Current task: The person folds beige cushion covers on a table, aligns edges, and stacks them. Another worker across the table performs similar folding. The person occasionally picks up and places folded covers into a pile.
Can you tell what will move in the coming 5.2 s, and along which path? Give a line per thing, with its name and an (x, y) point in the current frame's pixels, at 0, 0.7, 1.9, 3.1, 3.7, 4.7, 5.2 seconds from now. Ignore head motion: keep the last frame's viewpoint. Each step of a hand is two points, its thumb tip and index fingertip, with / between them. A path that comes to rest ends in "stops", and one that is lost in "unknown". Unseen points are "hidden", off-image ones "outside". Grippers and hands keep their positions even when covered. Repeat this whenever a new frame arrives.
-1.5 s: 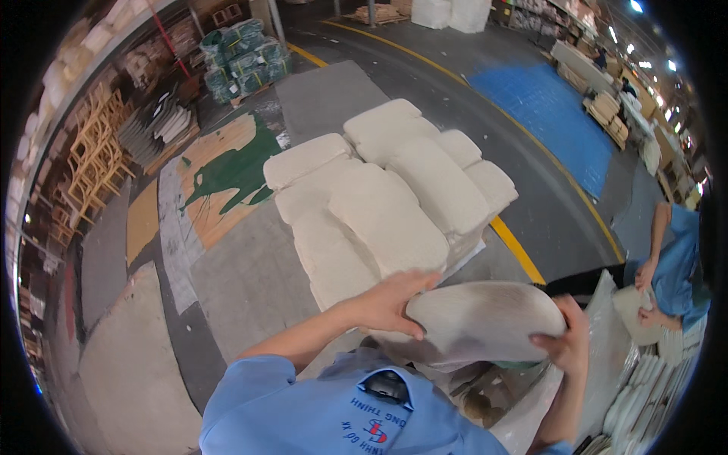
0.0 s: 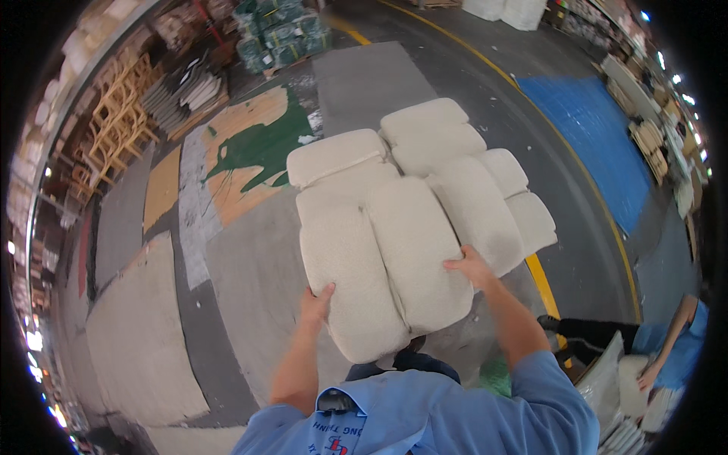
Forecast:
beige covered cushion: (350, 281) (376, 321) stops
left hand: (334, 280)/(322, 281) (370, 263)/(363, 238) outside unknown
right hand: (444, 260)/(454, 248) (463, 375)/(482, 367) outside unknown

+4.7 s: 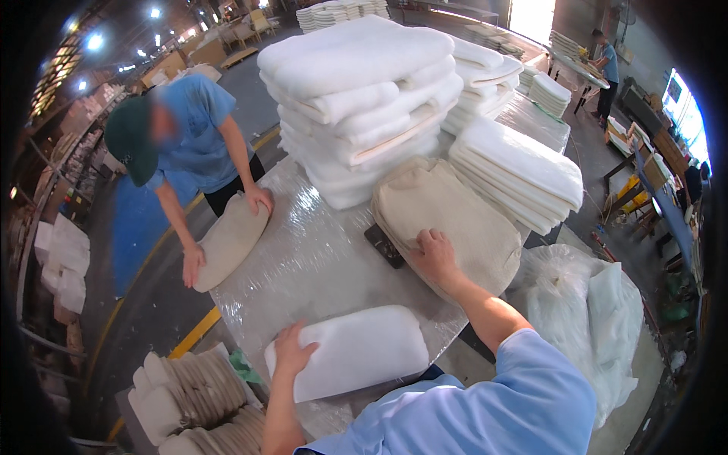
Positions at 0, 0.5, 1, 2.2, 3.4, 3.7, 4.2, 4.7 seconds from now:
white padded cushion panel: (348, 351) (346, 364) (347, 407) (276, 421) stops
beige fabric cushion cover: (450, 225) (497, 200) (455, 287) (348, 358) (356, 399) (356, 413) (358, 408) (319, 410)
left hand: (313, 349)/(296, 323) (324, 367)/(320, 343) (343, 420)/(343, 406) (301, 409)/(310, 387) (288, 427)/(301, 420) (281, 421)/(290, 417) (284, 436)/(304, 412) (276, 427)/(283, 415)
right hand: (415, 249)/(420, 237) (515, 185)/(513, 186) (532, 184)/(519, 175) (398, 331)/(391, 320) (292, 393)/(301, 381) (303, 411)/(307, 401) (312, 415)/(316, 410) (270, 413)/(276, 408)

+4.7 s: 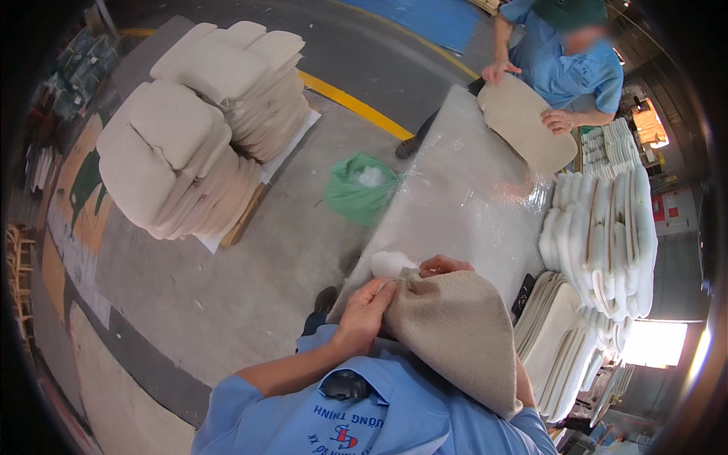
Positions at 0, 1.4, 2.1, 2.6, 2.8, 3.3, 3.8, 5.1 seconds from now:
white padded cushion panel: (392, 266) (415, 325) hidden hidden hidden (379, 326) (426, 411) (409, 414)
beige fabric cushion cover: (457, 332) (409, 331) (396, 316) (409, 311) (422, 315) (368, 312) (433, 373) (390, 358)
left hand: (391, 284)/(404, 283) (374, 272)/(383, 255) (355, 259)/(369, 255) (363, 243)/(383, 237) (364, 247)/(384, 237) (357, 234)/(369, 234) (431, 370)/(420, 398) (387, 401)/(378, 387)
right hand: (421, 277)/(419, 276) (450, 403)/(464, 373) (433, 398)/(457, 368) (442, 401)/(455, 399) (459, 409)/(470, 409) (391, 427)/(394, 427) (380, 430)/(383, 429) (395, 422)/(417, 410)

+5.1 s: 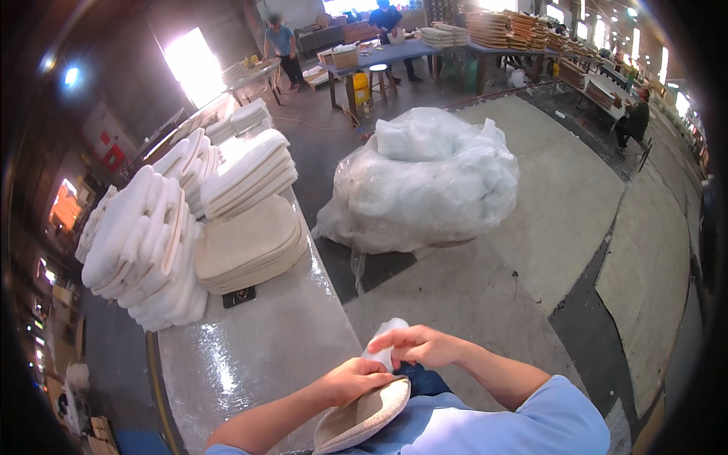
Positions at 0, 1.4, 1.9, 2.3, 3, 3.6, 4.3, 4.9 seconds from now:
white padded cushion panel: (384, 344) (388, 341) (388, 341) (396, 332) (393, 325) (391, 341) hidden hidden
beige fabric cushion cover: (362, 415) (342, 415) (336, 413) (350, 389) (370, 363) (379, 388) (363, 393) (372, 403)
left hand: (391, 376)/(391, 384) (392, 388)/(376, 383) (395, 383)/(383, 380) (400, 361)/(400, 356) (396, 332)/(391, 339) (395, 346)/(393, 352) (397, 348)/(389, 357) (384, 343)/(377, 349)
right hand: (397, 362)/(373, 354) (392, 394)/(385, 396) (387, 395)/(384, 398) (397, 365)/(393, 360) (403, 334)/(399, 340) (401, 350)/(397, 358) (396, 348)/(388, 352) (398, 337)/(384, 350)

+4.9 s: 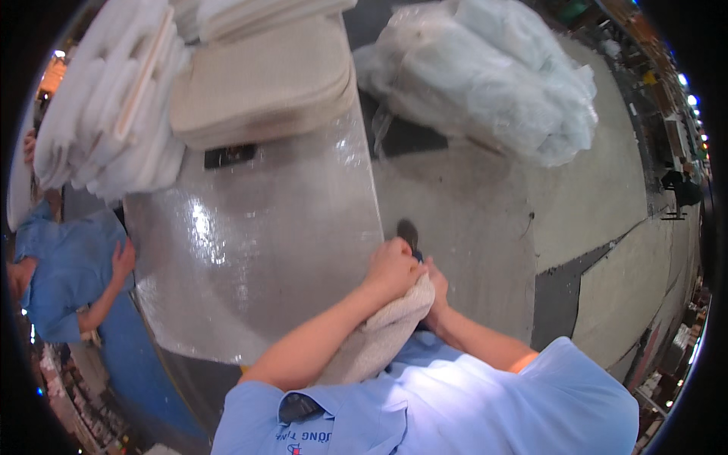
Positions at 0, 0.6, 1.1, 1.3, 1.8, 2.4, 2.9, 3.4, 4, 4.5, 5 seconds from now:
white padded cushion panel: hidden hidden hidden hidden hidden (409, 278) (405, 281) (359, 336) hidden hidden (384, 232)
beige fabric cushion cover: (381, 336) (364, 341) (369, 338) (376, 340) (396, 334) (380, 340) (370, 341) (355, 339) (349, 245) (365, 300) (363, 300)
left hand: (416, 267)/(403, 269) (441, 280)/(413, 283) (428, 278)/(416, 282) (431, 273)/(420, 278) (426, 267)/(416, 273) (377, 285)/(367, 290) (342, 290)/(335, 291) (350, 384)/(342, 374) (310, 254)/(296, 238) (356, 283)/(353, 276) (350, 249)/(361, 253)
right hand: (430, 260)/(410, 271) (428, 263)/(406, 277) (435, 265)/(411, 279) (433, 263)/(413, 279) (433, 269)/(406, 280) (427, 264)/(392, 281) (417, 267)/(394, 288) (329, 295)/(334, 276) (345, 254)/(333, 262) (387, 285)/(372, 281) (406, 235)/(385, 243)

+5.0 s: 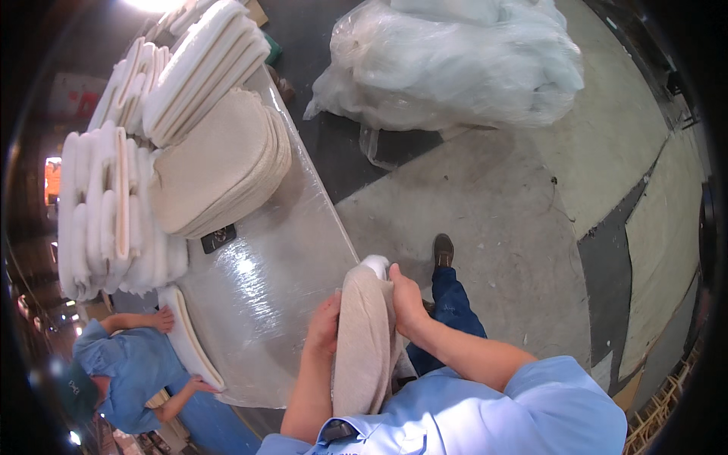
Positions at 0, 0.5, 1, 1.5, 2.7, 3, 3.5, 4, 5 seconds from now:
white padded cushion panel: (374, 267) (391, 273) (397, 268) hidden hidden hidden hidden hidden hidden
beige fabric cushion cover: (365, 339) (395, 340) (396, 338) (410, 346) (413, 341) (408, 338) (415, 341) (417, 337) (424, 336)
left hand: (342, 294)/(356, 294) (348, 275)/(355, 292) (369, 256)/(370, 273) (389, 279)/(387, 291) (411, 295)/(402, 293) (411, 295)/(410, 293) (420, 293)/(419, 291) (421, 290)/(413, 295) (420, 290)/(411, 293)
right hand: (396, 266)/(380, 277) (413, 297)/(396, 310) (403, 308)/(395, 314) (401, 267)/(410, 274) (411, 285)/(419, 292) (409, 285)/(418, 288) (420, 288)/(423, 291) (420, 280)/(427, 282) (420, 284)/(421, 285)

